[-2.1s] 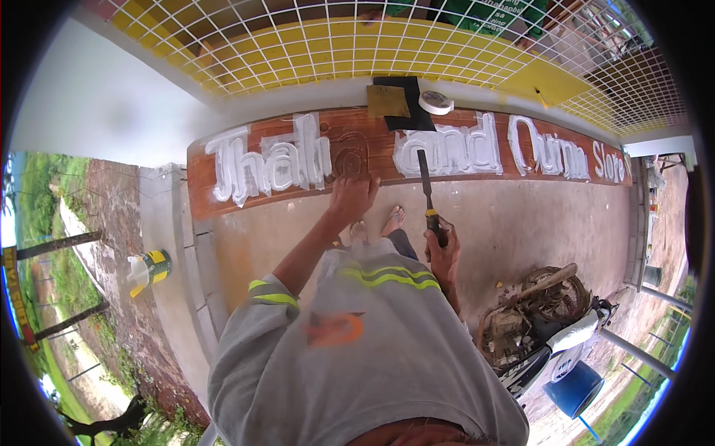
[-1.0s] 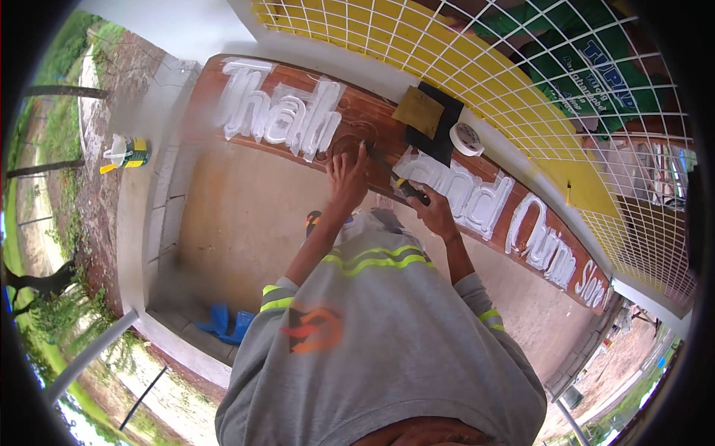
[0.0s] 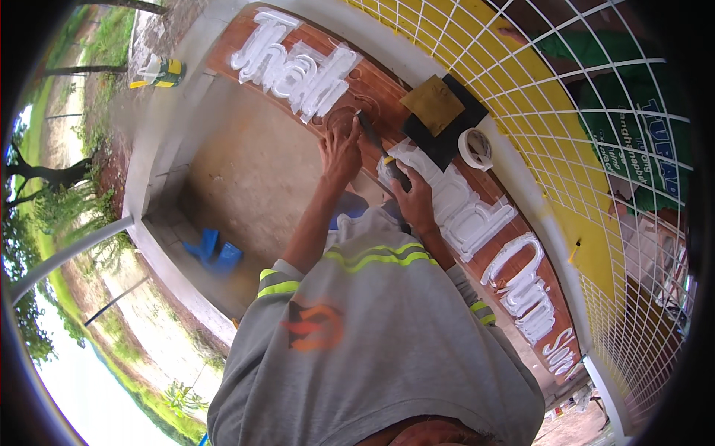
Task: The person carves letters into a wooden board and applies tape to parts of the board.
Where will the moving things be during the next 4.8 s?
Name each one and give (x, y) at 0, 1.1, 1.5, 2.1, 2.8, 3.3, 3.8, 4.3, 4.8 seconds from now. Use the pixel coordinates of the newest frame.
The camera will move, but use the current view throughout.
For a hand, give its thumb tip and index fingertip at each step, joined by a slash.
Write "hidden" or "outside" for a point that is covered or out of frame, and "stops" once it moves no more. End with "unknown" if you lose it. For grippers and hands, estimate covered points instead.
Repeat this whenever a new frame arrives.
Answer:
chisel with black and yellow handle: (384, 156) (387, 159) (380, 168) (378, 165) (380, 166) (379, 166) (376, 167) (378, 162) (403, 173)
left hand: (355, 149)/(359, 120) (357, 149)/(356, 121) (362, 150)/(358, 128) (355, 145)/(356, 126) (350, 146)/(356, 124) (349, 146)/(354, 123) (347, 145)/(355, 122) (348, 150)/(356, 128) (361, 128)/(354, 109)
right hand: (397, 182)/(401, 164) (397, 183)/(404, 166) (388, 192)/(392, 181) (388, 186)/(391, 176) (391, 187)/(391, 178) (393, 185)/(390, 180) (388, 187)/(384, 179) (393, 183)/(388, 177) (415, 197)/(414, 182)

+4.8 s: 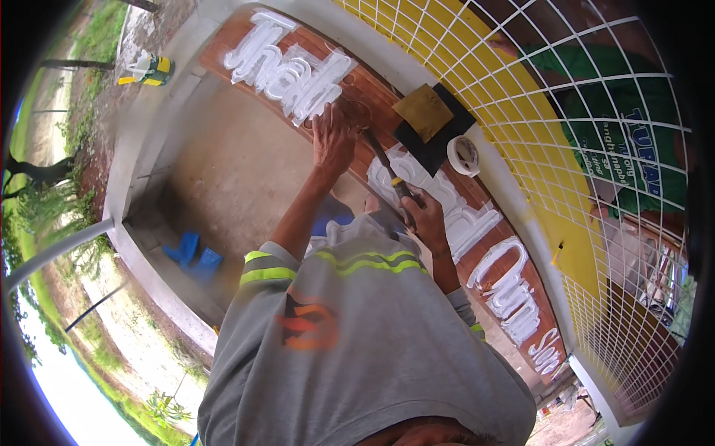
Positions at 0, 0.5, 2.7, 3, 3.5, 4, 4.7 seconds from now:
chisel with black and yellow handle: (393, 176) (396, 183) (340, 242) (342, 245) (341, 236) (337, 225) (336, 222)
left hand: (353, 131)/(347, 112) (351, 145)/(357, 124) (356, 167)/(374, 136) (304, 215)/(314, 198) (313, 162)/(325, 129) (314, 136)/(315, 132) (315, 155)/(314, 153)
right hand: (406, 200)/(404, 186) (401, 210)/(400, 204) (319, 260)/(329, 256) (319, 262)/(329, 258) (320, 255)/(331, 251) (317, 246)/(327, 242) (318, 242)/(325, 239)

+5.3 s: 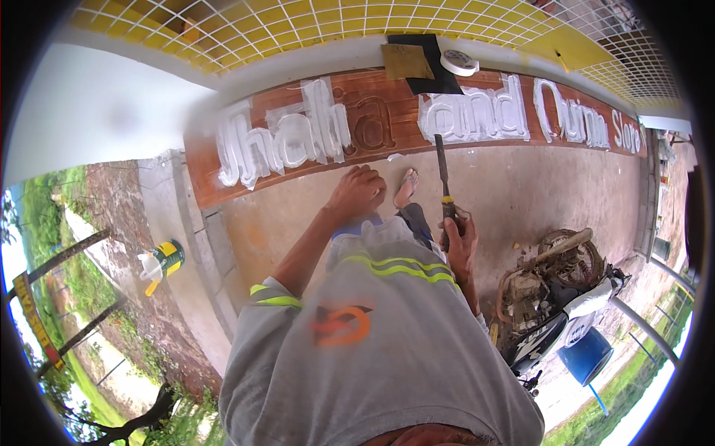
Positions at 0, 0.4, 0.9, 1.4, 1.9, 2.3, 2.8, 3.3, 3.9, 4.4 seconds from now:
chisel with black and yellow handle: (446, 192) (411, 244) (399, 256) (399, 249) (437, 236) (439, 238) (444, 243) (449, 243) (516, 173) (530, 109)
left hand: (382, 189)/(379, 188) (383, 273)/(363, 250) (383, 278)/(361, 255) (370, 260)/(367, 255) (335, 278)/(336, 281) (387, 136)/(374, 113) (412, 149)/(398, 143) (405, 163)/(398, 139) (340, 219)/(339, 217) (331, 238)/(338, 238)
right hand: (449, 220)/(449, 213) (422, 269)/(430, 258) (405, 278)/(413, 271) (406, 267)/(413, 260) (430, 249)/(443, 247) (436, 251)/(443, 252) (436, 251)/(443, 253) (437, 253)/(442, 256) (503, 188)/(509, 191) (528, 126)/(538, 122)

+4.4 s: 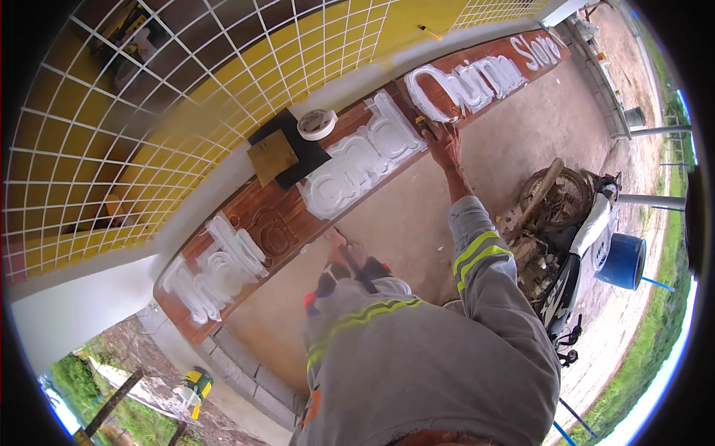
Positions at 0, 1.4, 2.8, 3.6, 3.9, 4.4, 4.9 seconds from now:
roll of white masking tape: (316, 124) (316, 124) (318, 120) (376, 304) (353, 332) (324, 388) (317, 406)
left hand: (309, 320)/(317, 316) (354, 304)/(324, 289) (322, 129)/(315, 120) (374, 324)/(372, 307) (358, 341)/(351, 327) (334, 387)/(326, 380) (315, 396)/(311, 390)
right hand: (426, 131)/(434, 119) (417, 148)/(416, 137) (429, 252)/(428, 248) (381, 305)/(370, 287) (368, 310)/(357, 301) (348, 345)/(338, 339) (346, 368)/(337, 352)

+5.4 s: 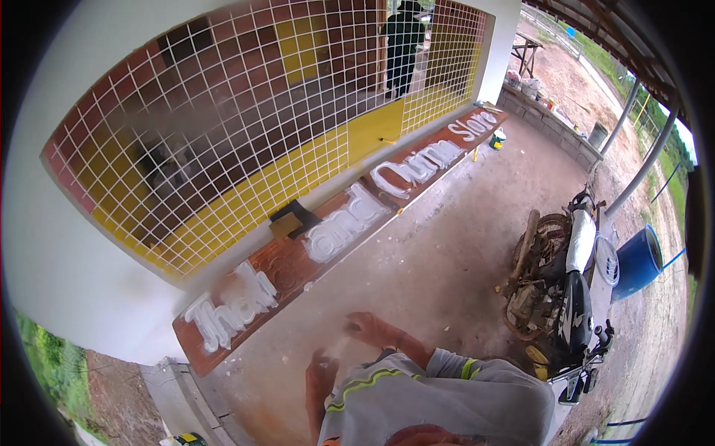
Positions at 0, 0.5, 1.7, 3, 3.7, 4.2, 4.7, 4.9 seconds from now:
roll of white masking tape: (331, 355) (373, 311) (308, 302) hidden hidden hidden hidden (306, 296)
left hand: (336, 361)/(326, 350) (367, 317)/(365, 315) (310, 299)/(310, 302) (294, 292)/(296, 302) (293, 292)/(296, 303) (296, 290)/(297, 303) (296, 293)/(295, 305) (292, 298)/(286, 307)
right hand: (346, 331)/(346, 321) (390, 283)/(390, 280) (295, 269)/(294, 268) (285, 273)/(285, 270) (285, 274)/(284, 270) (293, 277)/(281, 269) (299, 277)/(281, 271) (312, 256)/(295, 245)

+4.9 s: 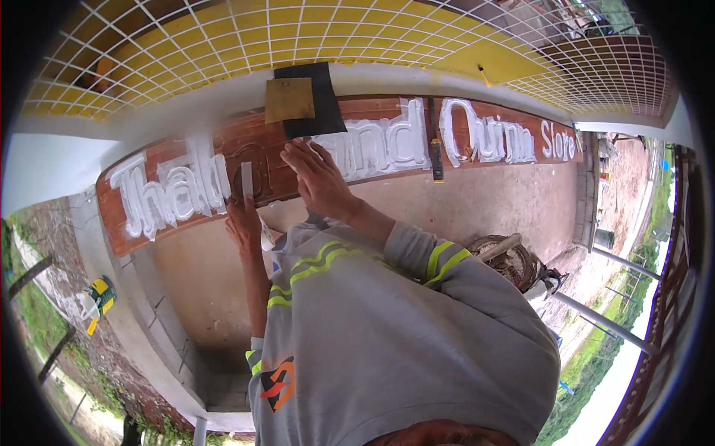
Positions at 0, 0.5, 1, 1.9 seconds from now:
chisel with black and yellow handle: (435, 142) (435, 145) (368, 175) (309, 232)
left hand: (249, 196)/(237, 198) (248, 198)/(230, 203) (255, 210)/(233, 205) (296, 238)/(290, 221)
right hand: (301, 177)/(288, 153) (431, 157)/(444, 152) (379, 198)/(371, 176) (284, 220)/(272, 206)

